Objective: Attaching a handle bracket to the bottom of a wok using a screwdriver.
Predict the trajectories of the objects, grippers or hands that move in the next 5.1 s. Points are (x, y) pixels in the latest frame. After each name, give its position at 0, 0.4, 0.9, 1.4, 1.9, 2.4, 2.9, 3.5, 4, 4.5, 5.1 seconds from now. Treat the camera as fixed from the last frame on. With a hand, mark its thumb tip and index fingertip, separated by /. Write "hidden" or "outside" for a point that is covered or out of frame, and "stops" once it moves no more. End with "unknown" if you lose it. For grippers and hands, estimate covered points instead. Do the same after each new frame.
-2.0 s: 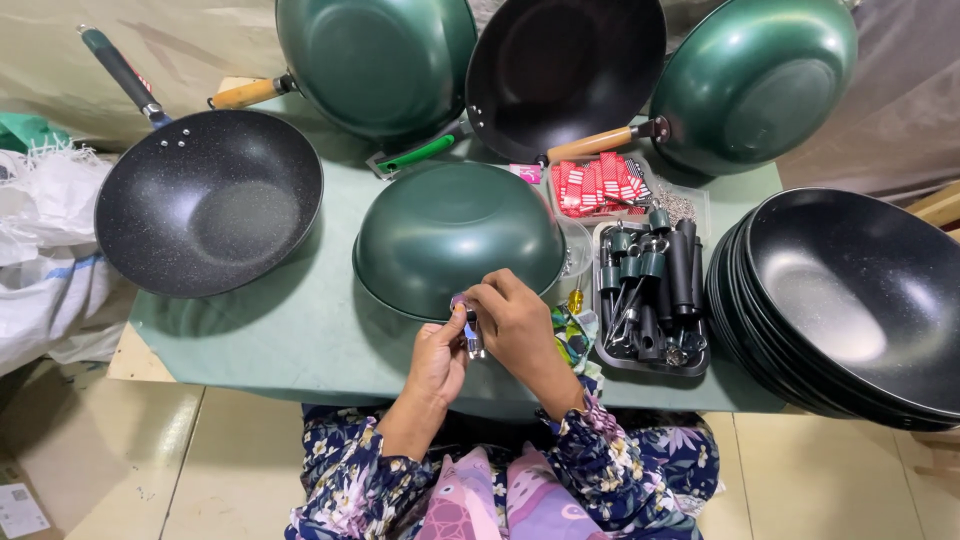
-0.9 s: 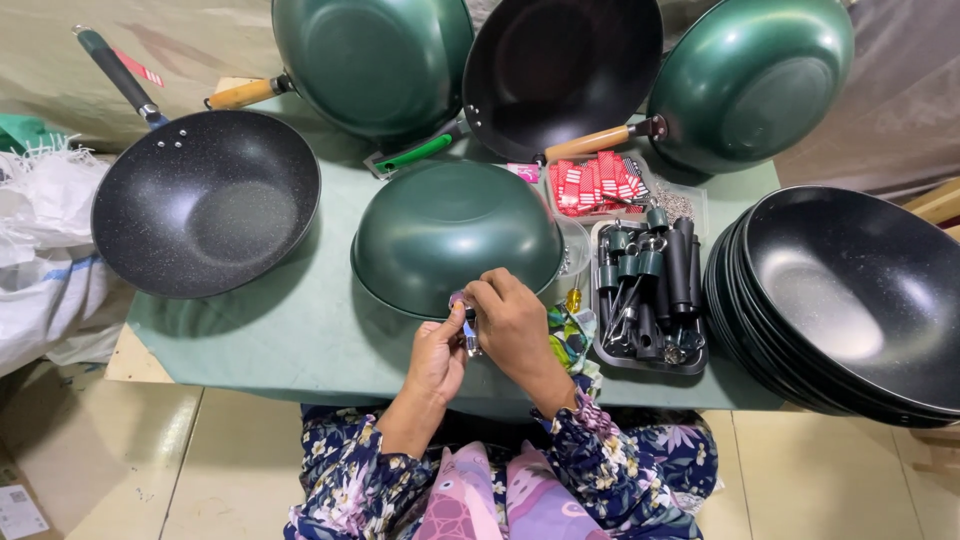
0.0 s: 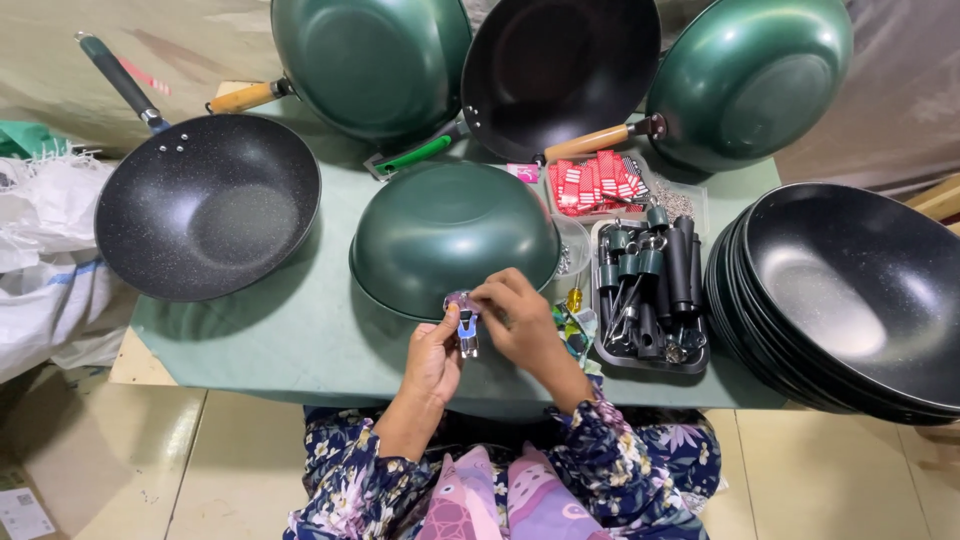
left hand: (453, 305)/(443, 330) (450, 306)/(442, 321) (450, 306)/(443, 309) (449, 309)/(440, 296) (447, 310)/(438, 294) (450, 309)/(443, 296) (453, 309)/(448, 299) (454, 315)/(449, 304) (457, 315)/(454, 311) stops
right hand: (474, 304)/(471, 300) (574, 240)/(576, 235) (560, 240)/(558, 238) (557, 237)/(559, 241) (558, 240)/(562, 243) (565, 251)/(571, 247) (501, 313)/(502, 307) (483, 312)/(486, 290) (488, 315)/(484, 294) (497, 342)/(486, 320) (485, 314)/(470, 299)

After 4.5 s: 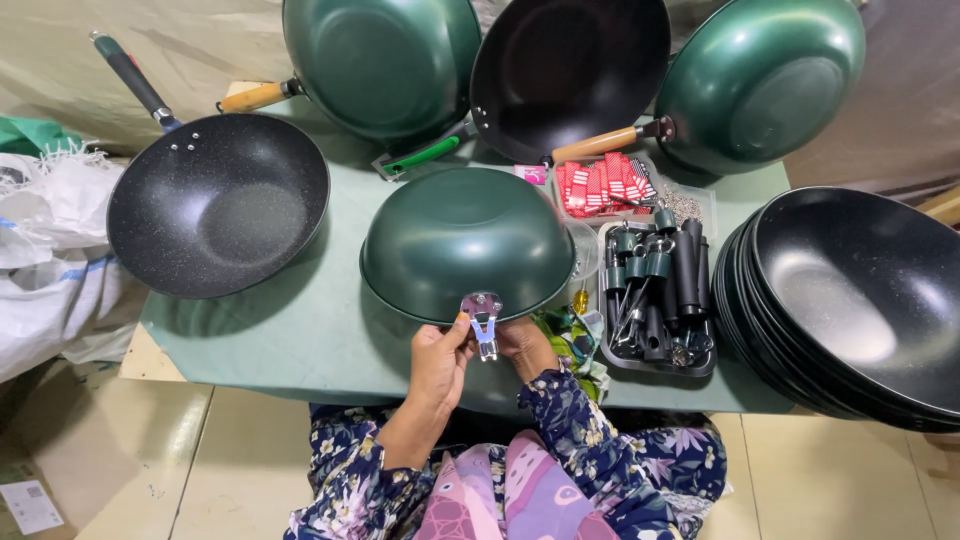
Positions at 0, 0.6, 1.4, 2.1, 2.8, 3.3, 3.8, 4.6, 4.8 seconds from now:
chrome handle bracket: (483, 322) (482, 320) (469, 313) (466, 310) (470, 310) stops
left hand: (464, 313)/(461, 311) (462, 311)/(459, 310) (445, 312)/(444, 303) (443, 307)/(444, 301) (446, 308)/(446, 307) (449, 309)/(449, 306) stops
right hand: (501, 343)/(490, 321) (488, 315)/(473, 300) (575, 274)/(568, 270) (569, 256)/(568, 259) (567, 245)/(567, 252) (566, 244)/(564, 252) (565, 242)/(564, 248) (490, 300)/(481, 290) (467, 300)/(461, 298)

